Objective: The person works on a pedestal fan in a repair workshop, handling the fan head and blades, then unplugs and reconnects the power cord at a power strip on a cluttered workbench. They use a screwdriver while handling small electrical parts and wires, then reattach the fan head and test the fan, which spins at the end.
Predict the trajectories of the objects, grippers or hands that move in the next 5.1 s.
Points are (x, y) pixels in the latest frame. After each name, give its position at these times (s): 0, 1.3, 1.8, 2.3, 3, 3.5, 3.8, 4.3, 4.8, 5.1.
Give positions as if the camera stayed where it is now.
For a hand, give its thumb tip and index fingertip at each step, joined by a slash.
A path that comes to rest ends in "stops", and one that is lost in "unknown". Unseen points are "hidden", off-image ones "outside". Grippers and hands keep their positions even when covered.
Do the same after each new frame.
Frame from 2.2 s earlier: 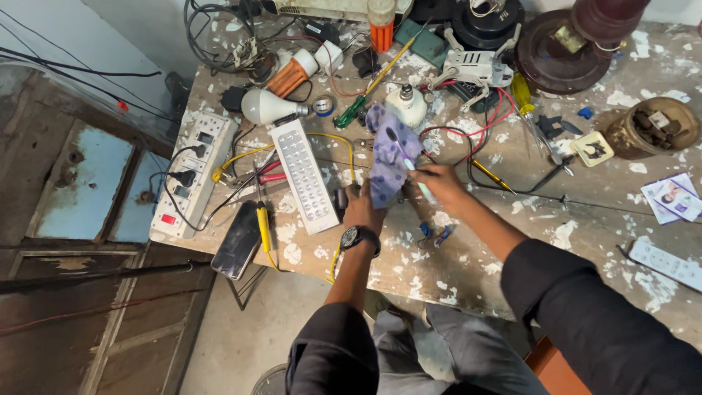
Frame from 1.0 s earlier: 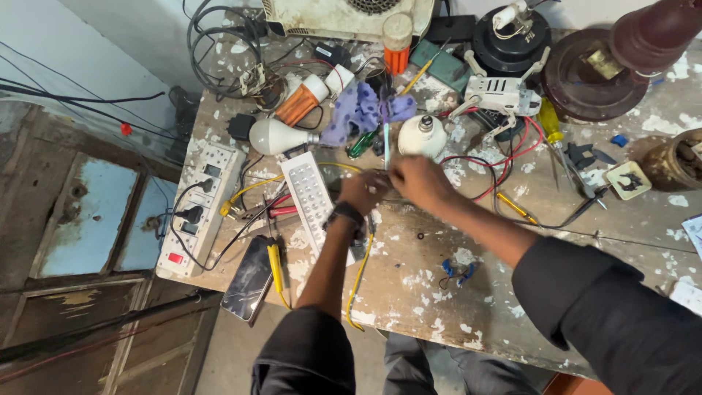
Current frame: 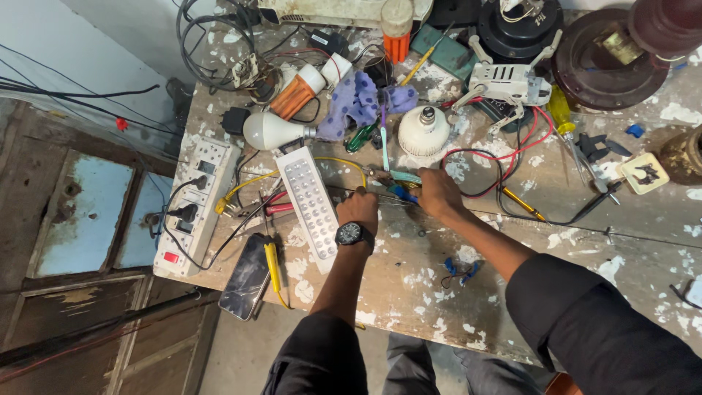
green-handled pliers: (399, 177) (377, 195) (372, 195) (366, 195) (366, 195) (366, 195) (366, 195) (368, 194) stops
blue-handled tool: (400, 193) hidden (357, 207) (357, 207) (357, 207) (357, 207) (357, 207) (357, 207) (361, 198) (361, 197)
large yellow-handled screwdriver: (562, 116) (562, 116) (562, 116) (562, 116) (562, 116) (550, 115) (560, 118) (447, 195) (380, 214) (377, 202)
small yellow-handled screwdriver: (410, 189) (378, 228) (374, 227) stops
white toy drone: (508, 82) (508, 82) (508, 82) (502, 82) (475, 74) stops
left hand: (367, 204)/(371, 204) (367, 190)/(364, 156) (396, 200)/(397, 183) (410, 212)/(404, 194) (408, 224)/(406, 193) (407, 228)/(397, 189) (408, 228)/(396, 187) (407, 213)/(386, 163) (382, 212)/(368, 208) (381, 208)/(369, 216)
right hand: (414, 193)/(421, 181) (386, 216)/(393, 217) (509, 123)/(526, 117) (479, 105)/(476, 112) (453, 108)/(453, 115) (535, 146)/(546, 139) (543, 143)/(551, 140) (463, 188)/(466, 187) (392, 196)/(374, 193) (384, 183)/(363, 174)

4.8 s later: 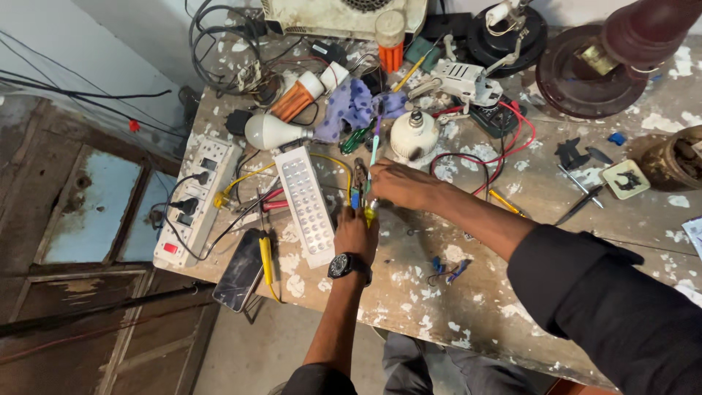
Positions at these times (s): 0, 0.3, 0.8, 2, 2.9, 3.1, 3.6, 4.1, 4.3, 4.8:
green-handled pliers: (366, 196) (367, 195) hidden (357, 181) stops
large yellow-handled screwdriver: (370, 212) (370, 203) hidden (362, 216) (362, 216) (362, 216) (366, 207) (357, 220) stops
slim amber tester screwdriver: (505, 202) (505, 202) (501, 200) (485, 202) (413, 199) (388, 209) (380, 200) (377, 207) stops
red and black multimeter probe leads: (484, 169) (484, 169) (484, 169) (484, 169) (484, 169) (484, 169) (484, 169) (480, 180) (476, 180) (464, 178)
thin metal tweezers: (581, 187) (581, 187) (581, 187) (561, 192) (427, 210) (397, 214) (384, 209) hidden hidden hidden
left hand: (377, 216)/(364, 213) (377, 214)/(366, 222) (355, 201)/(351, 201) (464, 210)/(463, 226) (402, 206)/(406, 207) (379, 214)/(380, 209) (373, 221)/(371, 221) (401, 217)/(399, 210) (437, 211)/(437, 187) (437, 195)/(429, 194)
right hand: (387, 201)/(370, 198) (380, 188)/(359, 178) (472, 210)/(474, 194) (548, 204)/(555, 200) (404, 221)/(402, 227) (388, 212)/(385, 218) (381, 211)/(378, 208) (506, 205)/(512, 200) (524, 221)/(536, 215) (469, 205)/(479, 211)

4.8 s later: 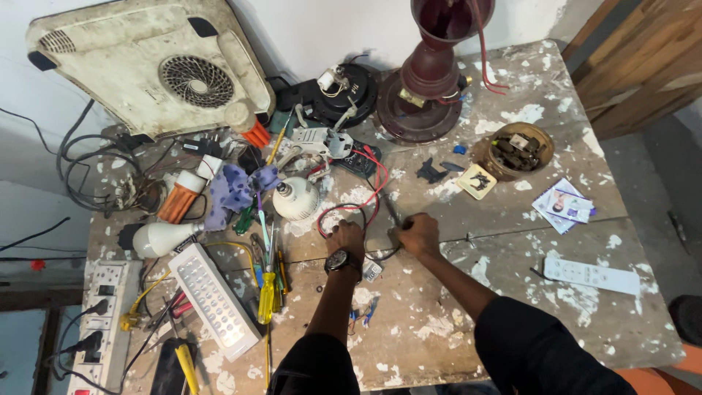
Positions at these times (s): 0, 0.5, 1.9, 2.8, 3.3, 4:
red and black multimeter probe leads: (367, 212) (361, 195) (364, 181) (364, 181) hidden hidden
left hand: (361, 229)/(354, 230) (347, 210)/(340, 207) (340, 212)/(342, 207) outside outside outside
right hand: (391, 228)/(403, 230) (374, 185)/(379, 195) (348, 191)/(353, 186) outside outside outside

